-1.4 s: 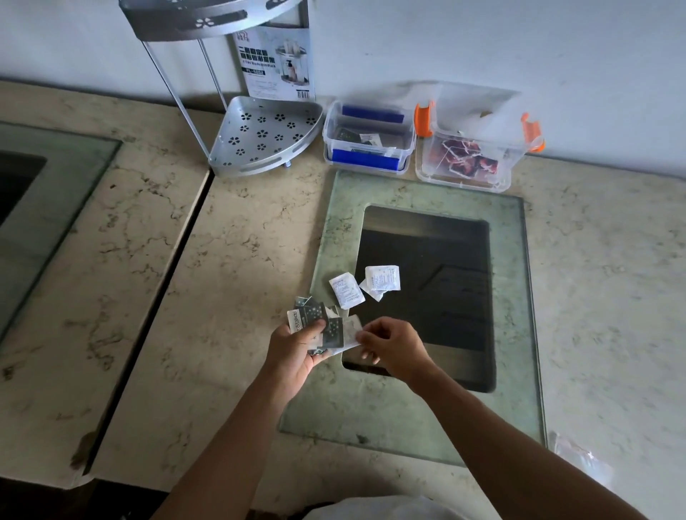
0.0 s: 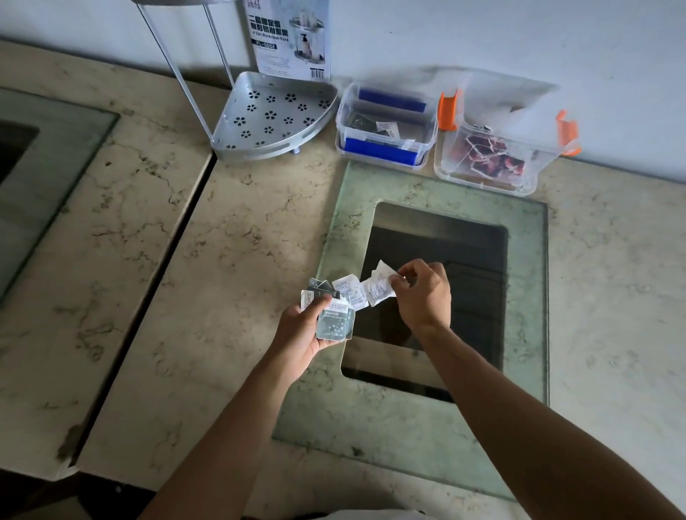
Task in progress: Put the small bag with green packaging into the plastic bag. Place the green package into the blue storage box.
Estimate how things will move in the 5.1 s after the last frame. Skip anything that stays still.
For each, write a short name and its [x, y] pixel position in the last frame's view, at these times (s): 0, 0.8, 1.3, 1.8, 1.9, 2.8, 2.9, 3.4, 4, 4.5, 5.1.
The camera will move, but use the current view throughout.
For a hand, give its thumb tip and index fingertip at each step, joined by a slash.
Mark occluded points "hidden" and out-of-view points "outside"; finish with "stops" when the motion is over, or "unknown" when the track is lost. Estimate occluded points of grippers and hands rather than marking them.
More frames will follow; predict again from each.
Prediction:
bunch of green sachets: [327, 309] [317, 304] [316, 303] [317, 305] [315, 304] [312, 303] [319, 299] [326, 297] [334, 281] [356, 272] [388, 135]
white-backed green sachet: [350, 292] [350, 292] [350, 292] [348, 292] [352, 291] [357, 284] [343, 279] hidden hidden hidden hidden
white-backed green sachet: [376, 287] [371, 290] [335, 305] hidden hidden hidden hidden hidden hidden hidden hidden
white-backed green sachet: [386, 274] [386, 274] [386, 274] [386, 274] hidden hidden hidden [386, 282] [357, 284] [372, 269] hidden
left hand: [331, 299]/[335, 302] [332, 304]/[325, 291] [320, 284]/[324, 289] [325, 307]/[323, 292] [325, 303]/[322, 289] [310, 283]/[313, 286] [306, 272]/[317, 283] [339, 292]/[332, 281] [339, 260]/[347, 265] [365, 267]/[365, 255] [382, 115]/[381, 129]
right hand: [396, 275]/[399, 275] [375, 290]/[394, 272] [333, 312]/[334, 304] [342, 295]/[342, 276] [354, 277]/[357, 271] [361, 282]/[365, 275] [348, 282]/[355, 273] [390, 293]/[391, 272] [345, 289]/[345, 282] [371, 266]/[381, 241] [400, 130]/[405, 124]

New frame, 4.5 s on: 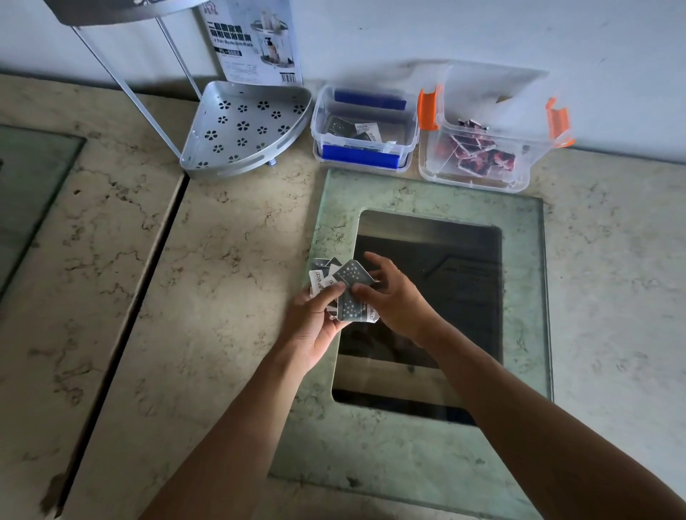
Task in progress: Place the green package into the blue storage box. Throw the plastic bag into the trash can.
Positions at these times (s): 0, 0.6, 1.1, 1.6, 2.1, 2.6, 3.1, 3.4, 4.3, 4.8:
bunch of green sachets: [341, 289] [364, 142] [360, 123] [360, 116] [370, 125] [370, 125] hidden hidden hidden hidden
left hand: [347, 289]/[347, 274] [353, 124]/[354, 138] [353, 105]/[353, 108] [355, 86]/[354, 100] [418, 262]/[387, 230] [536, 433]/[505, 383] outside/[605, 479] outside/[593, 505] outside outside
right hand: [354, 287]/[364, 257] [374, 138]/[380, 130] [377, 114]/[381, 111] [371, 105]/[375, 96] [459, 277]/[474, 246] [581, 440]/[593, 411] outside outside outside outside

